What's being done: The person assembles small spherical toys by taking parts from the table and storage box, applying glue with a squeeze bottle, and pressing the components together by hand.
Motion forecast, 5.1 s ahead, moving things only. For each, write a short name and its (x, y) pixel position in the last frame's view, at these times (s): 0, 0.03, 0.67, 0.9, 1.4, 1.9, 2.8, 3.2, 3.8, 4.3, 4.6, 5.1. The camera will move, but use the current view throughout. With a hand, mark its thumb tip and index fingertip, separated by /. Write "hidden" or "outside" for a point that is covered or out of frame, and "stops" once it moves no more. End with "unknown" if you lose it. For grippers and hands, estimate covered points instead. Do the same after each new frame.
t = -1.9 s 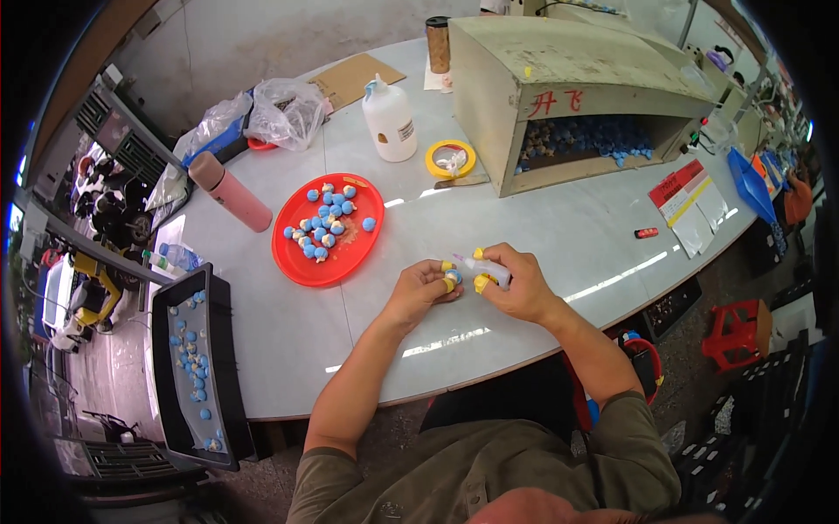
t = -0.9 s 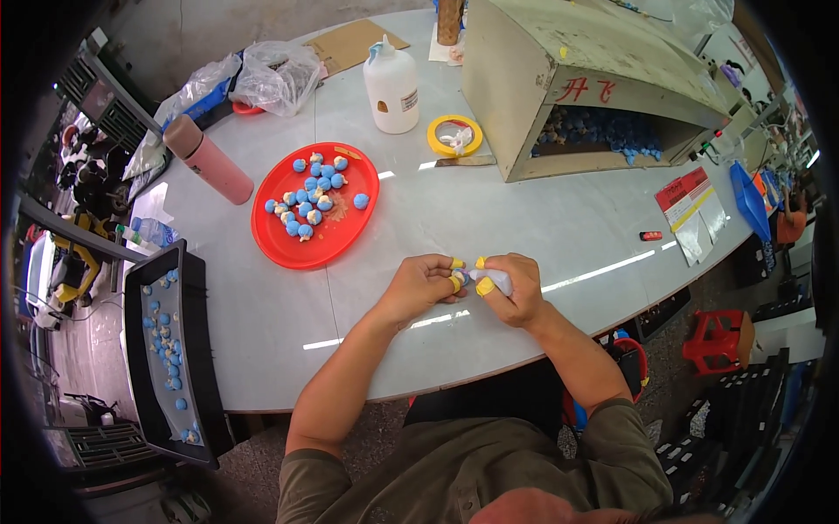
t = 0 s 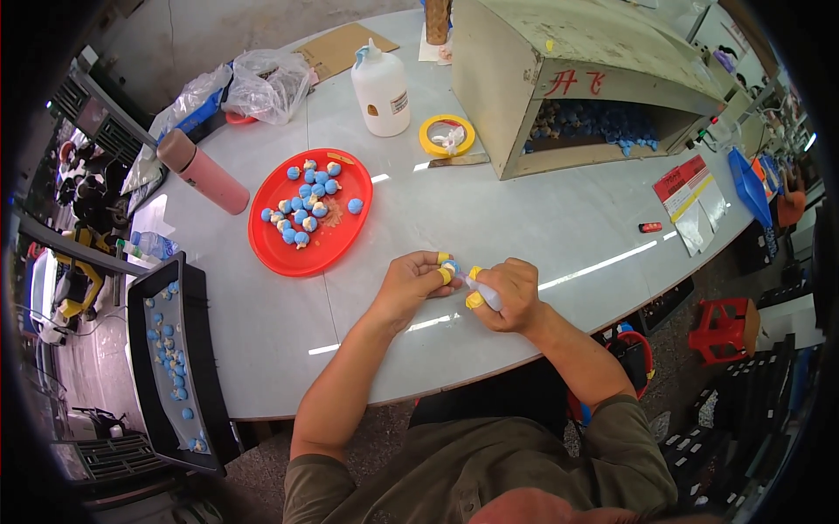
small translucent glue squeeze bottle: (486, 293) (486, 292) (488, 291) (490, 292) (490, 288) (505, 277) (487, 277) (487, 278) (589, 233) (649, 249) stops
right hand: (473, 292)/(480, 279) (474, 291)/(480, 278) (476, 289)/(482, 276) (478, 288)/(484, 278) (476, 286)/(483, 274) (492, 277)/(498, 264) (477, 279)/(481, 265) (479, 278)/(481, 266) (579, 238)/(587, 223) (644, 246)/(663, 239) (631, 268)/(644, 262) (568, 147)/(569, 139)

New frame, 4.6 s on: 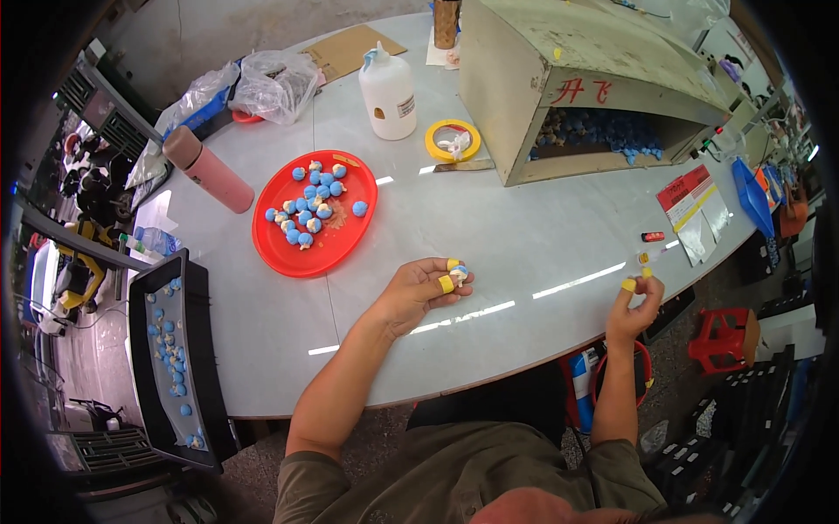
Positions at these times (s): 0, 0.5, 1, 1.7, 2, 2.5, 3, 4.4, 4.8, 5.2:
blue and cream round toy body: (459, 274) (451, 275) (448, 270) (426, 243) (433, 245) (446, 251) (445, 252) (449, 254) (445, 258) (448, 267)
left hand: (457, 277)/(461, 268) (451, 281)/(451, 266) (449, 274)/(448, 260) (427, 241)/(421, 235) (434, 246)/(427, 239) (437, 253)/(440, 243) (440, 253)/(442, 242) (440, 252)/(445, 245) (435, 251)/(442, 254) (440, 256)/(446, 257)
right hand: (631, 277)/(643, 270) (570, 155)/(571, 146) (545, 164)/(545, 151) (450, 248)/(441, 233) (453, 248)/(449, 229) (459, 252)/(456, 234) (463, 256)/(455, 238) (460, 255)/(458, 243) (448, 251)/(455, 257) (450, 249)/(461, 262)

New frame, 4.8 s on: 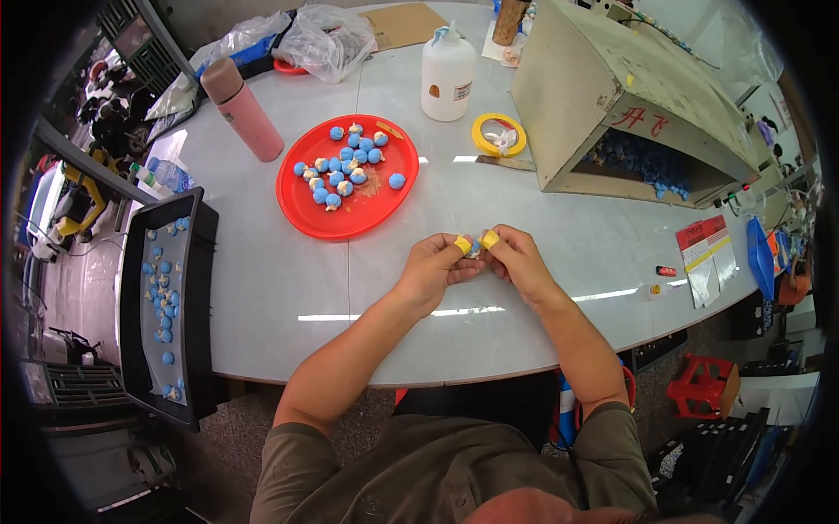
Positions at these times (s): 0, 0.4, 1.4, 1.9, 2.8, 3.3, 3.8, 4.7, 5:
left hand: (466, 238)/(471, 242) (470, 244)/(475, 246) (471, 243)/(474, 245) (464, 233)/(465, 224) (466, 256)/(466, 246) (466, 260)/(466, 248) (467, 253)/(468, 242) (467, 256)/(468, 248) (466, 259)/(469, 250)
right hand: (480, 241)/(484, 248) (481, 239)/(487, 254) (482, 240)/(486, 250) (487, 235)/(484, 231) (487, 256)/(480, 248) stops

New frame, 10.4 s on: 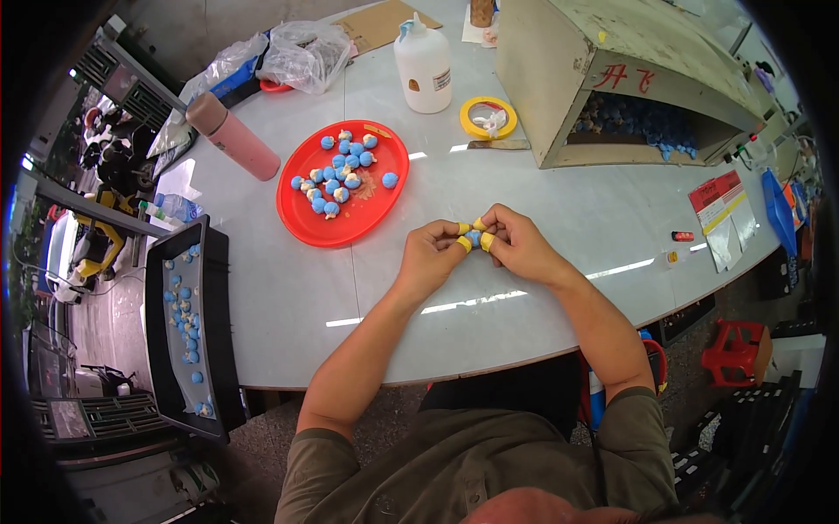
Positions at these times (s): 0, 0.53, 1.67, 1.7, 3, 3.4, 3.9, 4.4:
small translucent glue squeeze bottle: (674, 255) (674, 255) (674, 255) (674, 255) (674, 255) (590, 225) (518, 227) (519, 254)
blue and cream round toy body: hidden hidden hidden hidden (473, 234) (473, 239) (474, 245) (480, 253)
left hand: (466, 241)/(469, 229) (463, 227)/(470, 222) (447, 220)/(460, 215) (449, 221)/(461, 216) (471, 232)/(472, 227) (482, 247)/(481, 238) (476, 243)/(476, 231) (481, 254)/(485, 245)
right hand: (489, 239)/(483, 231) (482, 233)/(477, 233) (602, 137)/(607, 128) (602, 138)/(608, 129) (669, 260)/(696, 258) (579, 232)/(585, 219) (505, 233)/(508, 213) (510, 255)/(513, 239)

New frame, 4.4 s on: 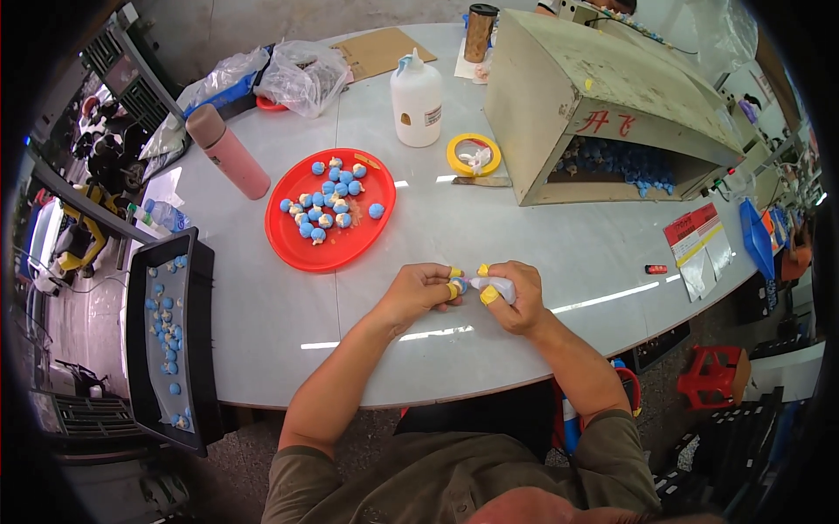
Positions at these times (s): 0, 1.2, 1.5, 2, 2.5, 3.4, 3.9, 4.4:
small translucent glue squeeze bottle: (496, 287) (491, 291) (490, 295) (487, 301) (490, 295) (500, 287) (582, 259) (680, 290)
blue and cream round toy body: (458, 286) (455, 284) (454, 283) (452, 279) (454, 282) (454, 281) (454, 272) (445, 272)
left hand: (459, 287)/(463, 278) (456, 284)/(460, 278) (453, 282)/(457, 276) (451, 279)/(455, 272) (454, 282)/(457, 275) (451, 282)/(455, 274) (453, 275)/(455, 265) (446, 276)/(444, 264)
right hand: (486, 288)/(490, 273) (481, 291)/(486, 279) (480, 295)/(483, 282) (476, 300)/(479, 287) (477, 295)/(483, 283) (484, 290)/(489, 277) (567, 261)/(575, 244) (670, 287)/(681, 289)

